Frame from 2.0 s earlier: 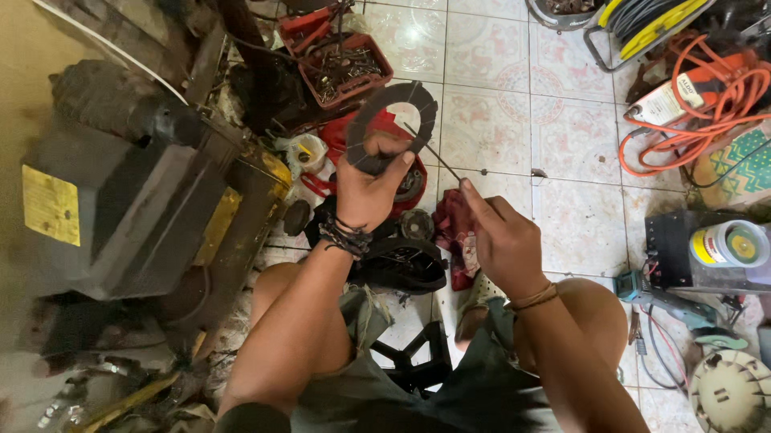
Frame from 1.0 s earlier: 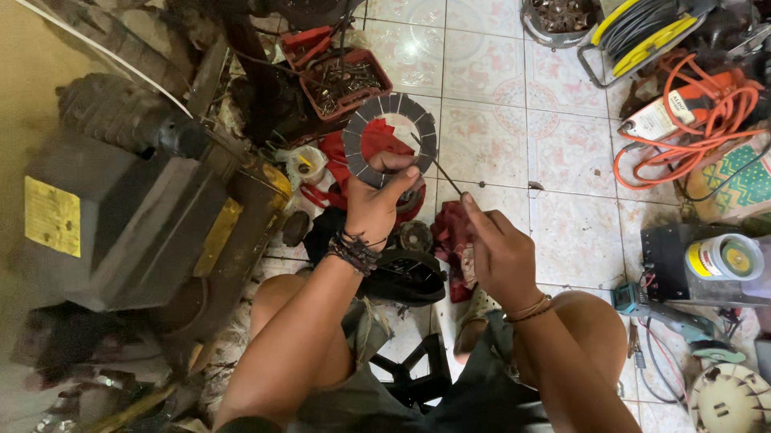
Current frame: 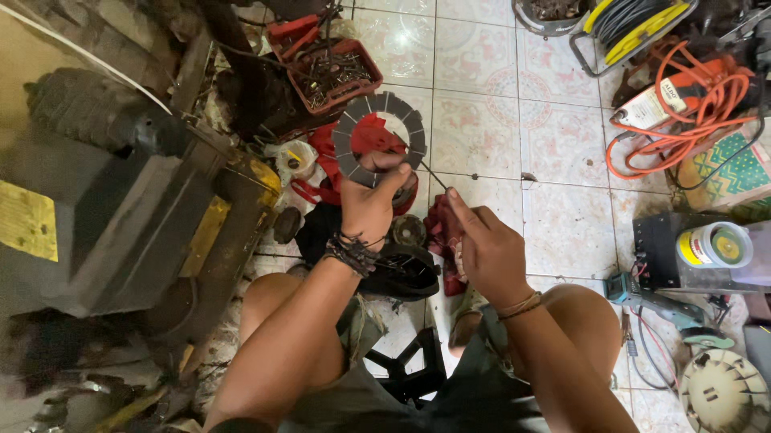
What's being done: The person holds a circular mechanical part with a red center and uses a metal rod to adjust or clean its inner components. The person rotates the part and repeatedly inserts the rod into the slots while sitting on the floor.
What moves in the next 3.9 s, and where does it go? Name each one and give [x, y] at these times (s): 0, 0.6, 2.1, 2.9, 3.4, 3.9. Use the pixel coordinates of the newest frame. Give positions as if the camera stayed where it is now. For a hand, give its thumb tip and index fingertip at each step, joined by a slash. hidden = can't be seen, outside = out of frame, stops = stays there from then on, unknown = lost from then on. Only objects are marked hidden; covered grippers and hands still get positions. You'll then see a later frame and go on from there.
dark grooved clutch plate ring: [379, 140] [398, 151] [370, 131] [369, 132] [368, 132] [396, 149]
hacksaw blade: [437, 180] [431, 166] [444, 178] [438, 180] [437, 180] [430, 168]
left hand: [405, 164]/[400, 158] [423, 177]/[417, 171] [397, 159]/[394, 154] [394, 159]/[391, 154] [396, 156]/[388, 151] [420, 175]/[414, 170]

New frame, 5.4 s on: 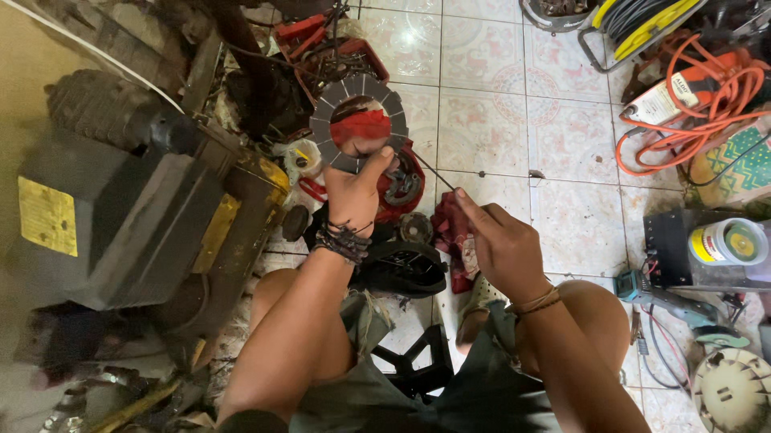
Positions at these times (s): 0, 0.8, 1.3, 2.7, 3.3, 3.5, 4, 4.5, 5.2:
dark grooved clutch plate ring: [359, 124] [374, 129] [372, 123] [389, 132] [396, 136] [395, 137] [402, 143] [406, 147] [398, 142]
hacksaw blade: [440, 177] [441, 173] [462, 166] [449, 168] [445, 169] stops
left hand: [383, 150]/[377, 142] [400, 154]/[394, 147] [400, 152]/[395, 143] [416, 160]/[411, 153] [419, 163]/[415, 156] [418, 164]/[416, 157] [425, 170]/[421, 163] [429, 175]/[424, 167] [421, 166]/[415, 161]
right hand: [483, 226]/[459, 193] [483, 221]/[458, 190] [494, 220]/[477, 185] [485, 221]/[466, 186] [482, 222]/[462, 187] [481, 222]/[461, 185] stops

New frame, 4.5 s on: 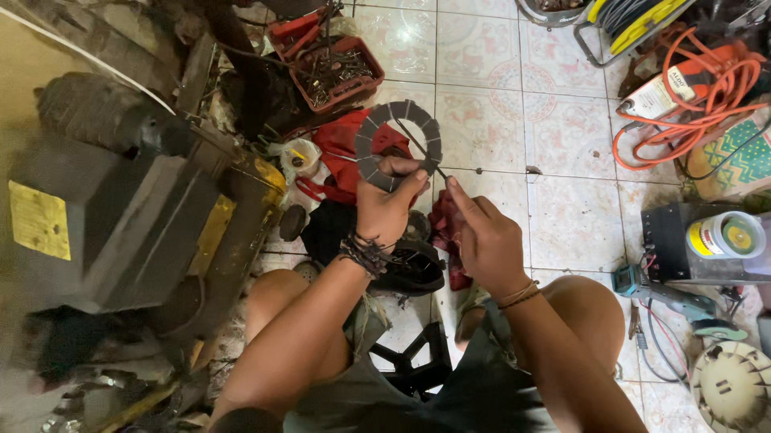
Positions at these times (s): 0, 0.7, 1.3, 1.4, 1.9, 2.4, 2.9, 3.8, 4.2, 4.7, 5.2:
dark grooved clutch plate ring: [398, 146] [390, 140] [362, 127] [353, 124] [365, 127] [372, 130] [322, 113] [374, 126] [375, 126] [377, 126] [382, 128]
left hand: [422, 173]/[417, 165] [413, 164]/[407, 159] [392, 151]/[388, 147] [383, 147]/[379, 144] [392, 150]/[389, 147] [400, 154]/[397, 150] [353, 135]/[351, 134] [398, 156]/[398, 150] [403, 158]/[399, 150] [401, 157]/[395, 146] [403, 161]/[379, 150]

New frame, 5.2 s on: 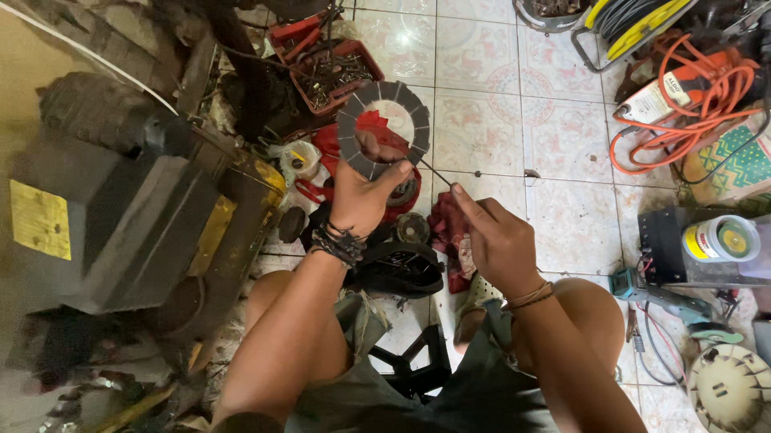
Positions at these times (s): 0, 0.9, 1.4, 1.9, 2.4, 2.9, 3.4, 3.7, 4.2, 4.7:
dark grooved clutch plate ring: [383, 130] [357, 120] [355, 118] [383, 131] [395, 143] [386, 138] [329, 112] [361, 120] [353, 117] [359, 118]
left hand: [404, 163]/[380, 152] [385, 149]/[356, 149] [382, 147]/[354, 147] [403, 159]/[375, 160] [416, 170]/[387, 170] [407, 156]/[377, 161] [361, 146]/[343, 153] [379, 149]/[361, 150] [370, 150]/[346, 153] [374, 160]/[359, 163]
right hand: [481, 218]/[457, 189] [496, 217]/[469, 193] [488, 219]/[462, 195] [486, 216]/[459, 190] [484, 216]/[459, 191] [489, 219]/[463, 194] [500, 218]/[471, 194] [498, 218]/[472, 195] [494, 218]/[467, 195] [493, 216]/[466, 195]

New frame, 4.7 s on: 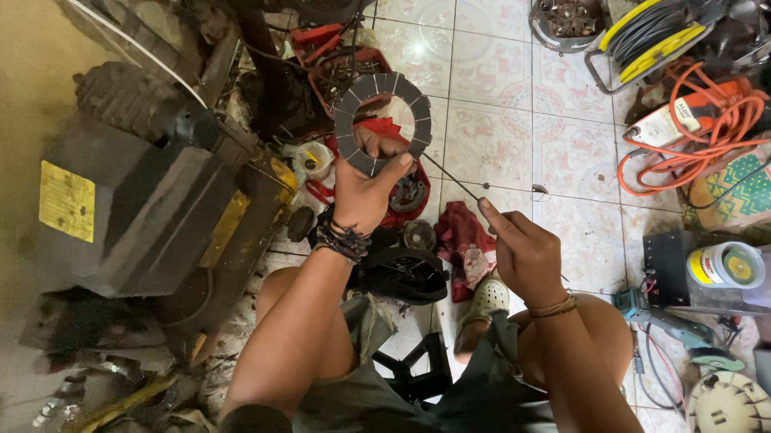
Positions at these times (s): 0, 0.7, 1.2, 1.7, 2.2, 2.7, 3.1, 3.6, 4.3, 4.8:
dark grooved clutch plate ring: [382, 124] [403, 139] [392, 136] [374, 120] [421, 148] [412, 140] [409, 139] [416, 144] [411, 140] [380, 131]
hacksaw blade: [463, 186] [462, 188] [464, 188] [485, 173] [466, 189] [460, 179] [456, 187] [480, 174] [462, 178] [461, 184]
left hand: [393, 165]/[378, 167] [424, 166]/[397, 170] [413, 161]/[389, 167] [387, 155]/[360, 158] [418, 165]/[401, 174] [430, 168]/[413, 173] [431, 168]/[412, 169] [434, 169]/[415, 173] [431, 168]/[414, 172] [403, 153]/[385, 165]
right hand: [507, 227]/[482, 204] [502, 227]/[477, 203] [505, 228]/[480, 204] [525, 223]/[503, 193] [503, 228]/[480, 203] [497, 227]/[476, 198] [491, 229]/[471, 201] [508, 224]/[495, 188] [494, 227]/[477, 193] [504, 231]/[477, 200]

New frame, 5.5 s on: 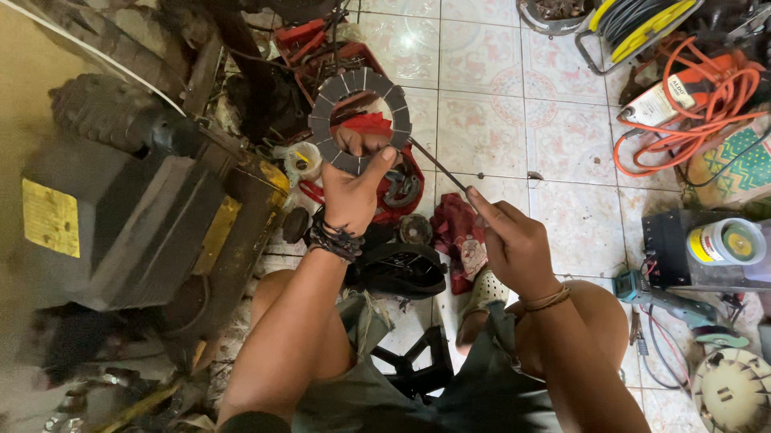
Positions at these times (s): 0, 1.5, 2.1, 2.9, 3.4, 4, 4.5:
dark grooved clutch plate ring: [359, 120] [395, 139] [358, 125] [482, 180] [468, 185] [431, 153] [439, 159]
hacksaw blade: [451, 177] [448, 174] [469, 158] [532, 181] [534, 174] [497, 174] [477, 188]
left hand: [372, 164]/[354, 168] [415, 163]/[388, 166] [383, 146]/[359, 157] [486, 208]/[477, 209] [471, 213]/[469, 221] [444, 187]/[447, 192] [449, 190]/[453, 197]
right hand: [494, 223]/[472, 192] [485, 222]/[466, 190] [496, 213]/[487, 177] [516, 193]/[494, 194] [504, 195]/[497, 192] [515, 201]/[480, 209] [493, 208]/[473, 236]

